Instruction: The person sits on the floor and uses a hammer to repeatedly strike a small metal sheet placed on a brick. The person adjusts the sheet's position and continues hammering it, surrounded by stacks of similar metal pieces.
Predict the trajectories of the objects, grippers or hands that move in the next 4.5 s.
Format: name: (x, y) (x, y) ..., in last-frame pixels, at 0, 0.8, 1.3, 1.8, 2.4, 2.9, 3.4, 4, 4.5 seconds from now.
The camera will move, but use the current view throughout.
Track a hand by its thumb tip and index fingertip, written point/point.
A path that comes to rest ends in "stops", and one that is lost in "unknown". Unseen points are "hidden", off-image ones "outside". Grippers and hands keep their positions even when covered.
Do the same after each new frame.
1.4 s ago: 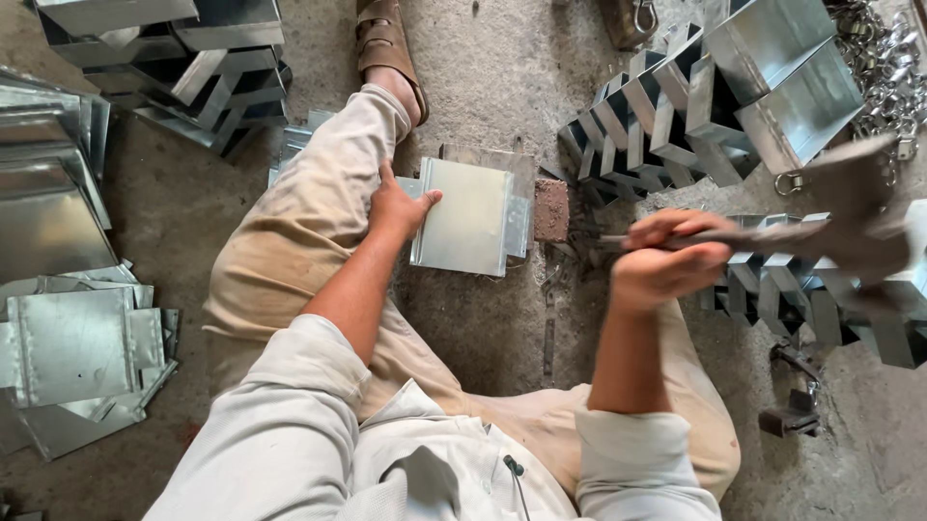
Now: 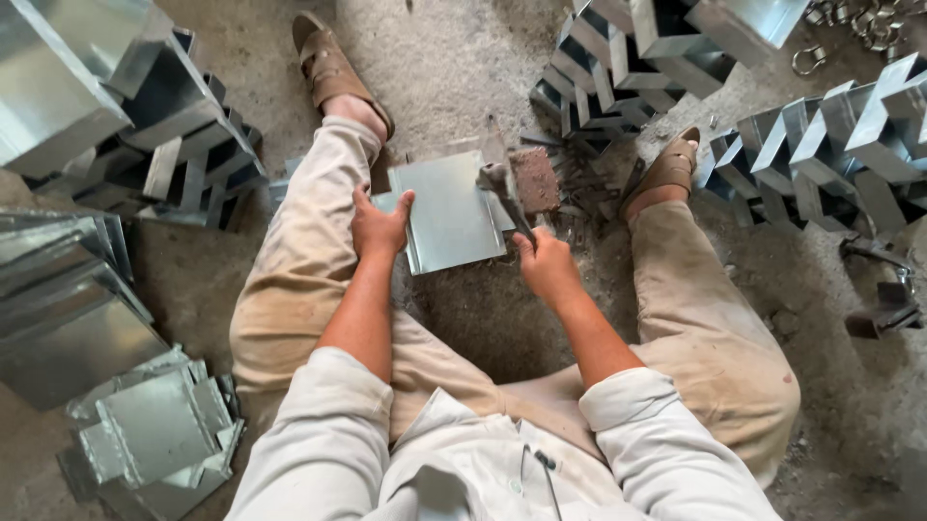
hammer: (508, 200) (591, 128) (542, 160) (509, 198) (521, 195) (506, 214) (587, 226) (566, 221) (606, 221)
notched flat metal sheet: (448, 213) (443, 209) (442, 205) (439, 209) (435, 204) (433, 198) stops
left hand: (412, 195)/(361, 186) (405, 193)/(354, 187) (403, 194)/(352, 188) (398, 192)/(350, 189) (394, 191)/(348, 190) (392, 191)/(346, 189) (390, 190)/(347, 188) (393, 191)/(351, 190) (386, 191)/(344, 191)
right hand: (520, 224)/(531, 229) (575, 200)/(581, 211) (544, 214)/(554, 227) (525, 234)/(537, 240) (528, 236)/(539, 247) (533, 243)/(541, 248) (565, 248)/(566, 249) (554, 248)/(560, 249) (565, 246)/(574, 238)

